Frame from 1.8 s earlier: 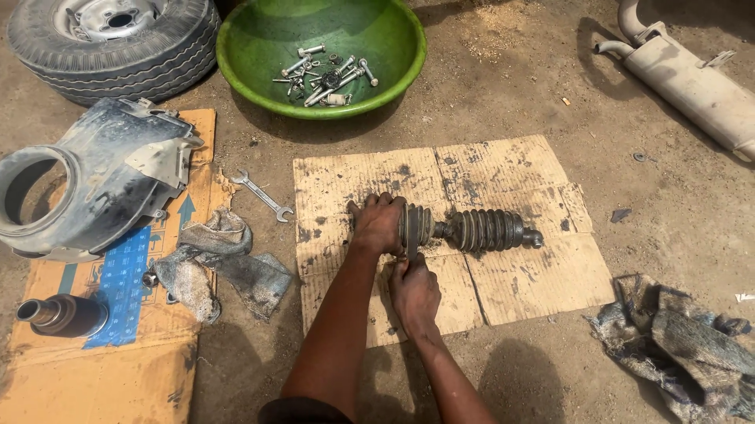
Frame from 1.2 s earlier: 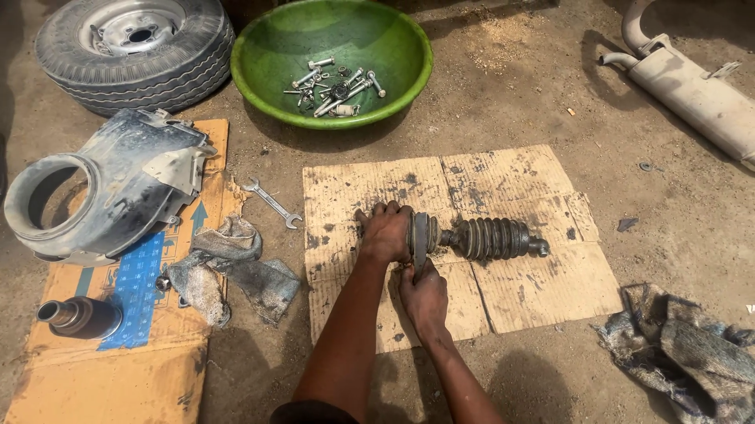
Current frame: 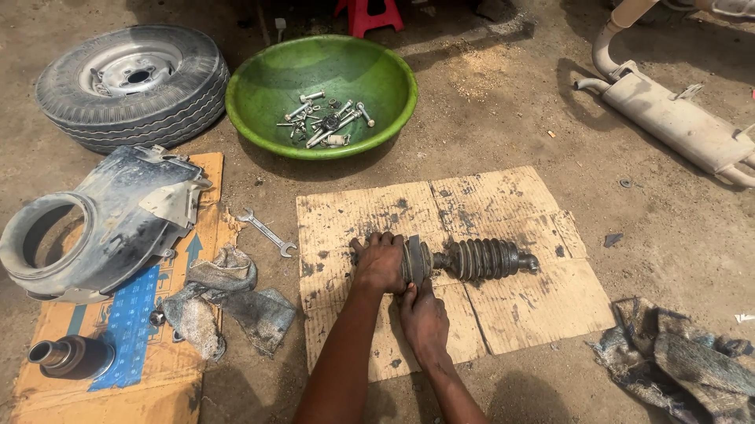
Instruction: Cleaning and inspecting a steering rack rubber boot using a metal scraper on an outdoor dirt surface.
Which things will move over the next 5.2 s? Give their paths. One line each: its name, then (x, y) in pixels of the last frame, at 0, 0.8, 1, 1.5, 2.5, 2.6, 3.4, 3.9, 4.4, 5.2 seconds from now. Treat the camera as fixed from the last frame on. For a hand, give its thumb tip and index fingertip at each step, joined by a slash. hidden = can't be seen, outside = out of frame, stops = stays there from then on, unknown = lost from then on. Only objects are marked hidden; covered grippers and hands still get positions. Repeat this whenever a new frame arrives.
left hand: (404, 293)/(394, 243) (404, 297)/(394, 244) (403, 297)/(394, 245) (403, 291)/(393, 244) (399, 286)/(389, 246) (402, 289)/(389, 238) (396, 298)/(390, 234) (398, 295)/(386, 233) (389, 293)/(390, 233) (388, 299)/(395, 236)
right hand: (411, 285)/(418, 288) (414, 284)/(414, 293) (423, 275)/(424, 286) (418, 279)/(423, 286) (415, 274)/(422, 284) (416, 279)/(419, 288) (415, 278)/(422, 282) (409, 281)/(420, 285) (407, 289)/(414, 292) (409, 288)/(408, 295)

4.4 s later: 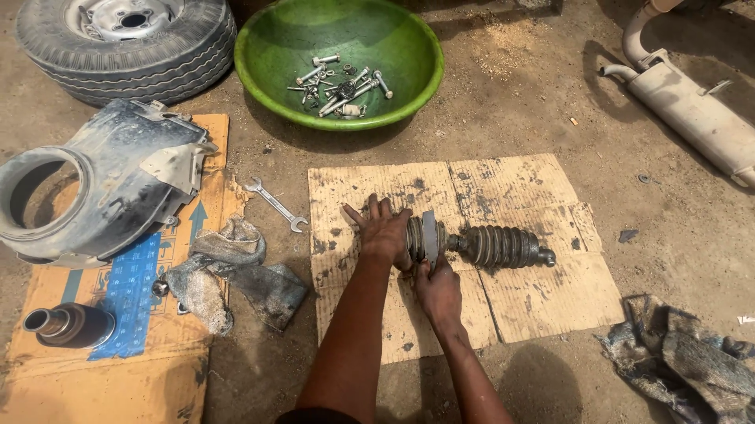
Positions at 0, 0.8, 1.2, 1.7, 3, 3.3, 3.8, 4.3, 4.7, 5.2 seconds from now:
flat metal scraper: (429, 237) (429, 238) (435, 243) (432, 243) (449, 248) (434, 246) (426, 238) (428, 238) (431, 242) (435, 245)
left hand: (404, 269)/(407, 207) (404, 275)/(413, 211) (409, 275)/(413, 212) (415, 277)/(415, 212) (419, 276)/(409, 221) stops
right hand: (424, 266)/(429, 268) (425, 264)/(423, 272) (429, 268)/(428, 271) (427, 271)/(438, 266) (443, 279)/(438, 281) (449, 267)/(433, 286) (433, 258)/(428, 280) (432, 258)/(431, 281) (433, 260)/(430, 282) (440, 269)/(434, 291)

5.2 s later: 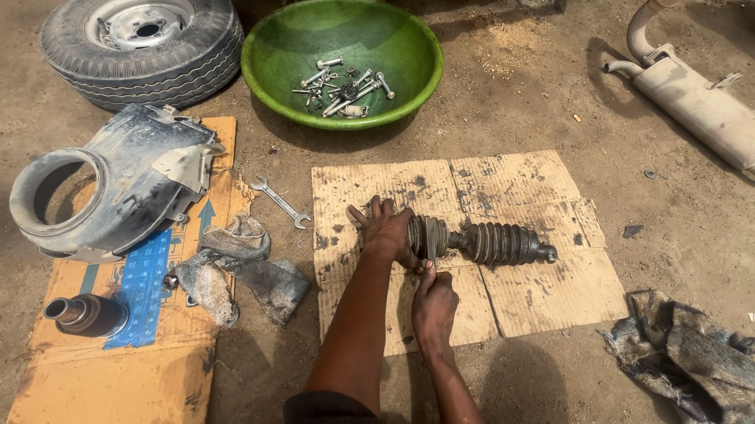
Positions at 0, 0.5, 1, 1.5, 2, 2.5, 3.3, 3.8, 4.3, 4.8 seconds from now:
flat metal scraper: (431, 240) (423, 241) (429, 228) (423, 235) (426, 221) (433, 221) (432, 228) (440, 240) (431, 242) (428, 239)
left hand: (417, 271)/(409, 212) (415, 271)/(409, 213) (414, 267)/(408, 213) (410, 263)/(408, 214) (403, 252)/(410, 211) (411, 268)/(410, 212) stops
right hand: (434, 264)/(429, 286) (425, 261)/(424, 283) (430, 247)/(431, 270) (424, 252)/(424, 275) (426, 240)/(424, 266) (433, 243)/(431, 267) (427, 251)/(420, 273) (444, 264)/(429, 281) (428, 266)/(430, 275) (426, 260)/(424, 268)

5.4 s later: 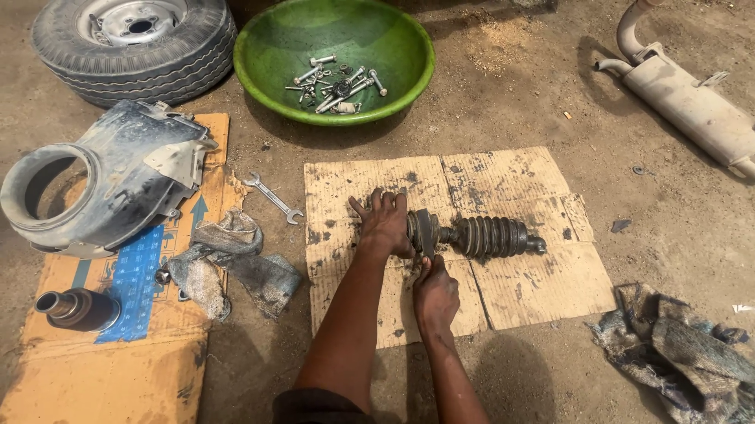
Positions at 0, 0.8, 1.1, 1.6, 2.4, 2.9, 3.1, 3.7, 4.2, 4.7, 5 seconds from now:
flat metal scraper: (426, 234) (431, 223) (423, 235) (419, 228) (422, 235) (413, 242) (421, 233) (429, 232) (420, 230) stops
left hand: (411, 260)/(398, 198) (407, 269)/(398, 205) (410, 268)/(398, 205) (409, 266)/(398, 206) (409, 267)/(400, 211) (402, 263)/(403, 213) (404, 268)/(402, 211) (405, 267)/(400, 214) (409, 266)/(400, 210) stops
right hand: (427, 262)/(426, 271) (425, 246)/(422, 259) (426, 256)/(423, 267) (423, 250)/(422, 261) (422, 255)/(424, 267) (413, 265)/(417, 275) (424, 259)/(419, 269) (420, 257)/(419, 264) (421, 253)/(417, 265) stops

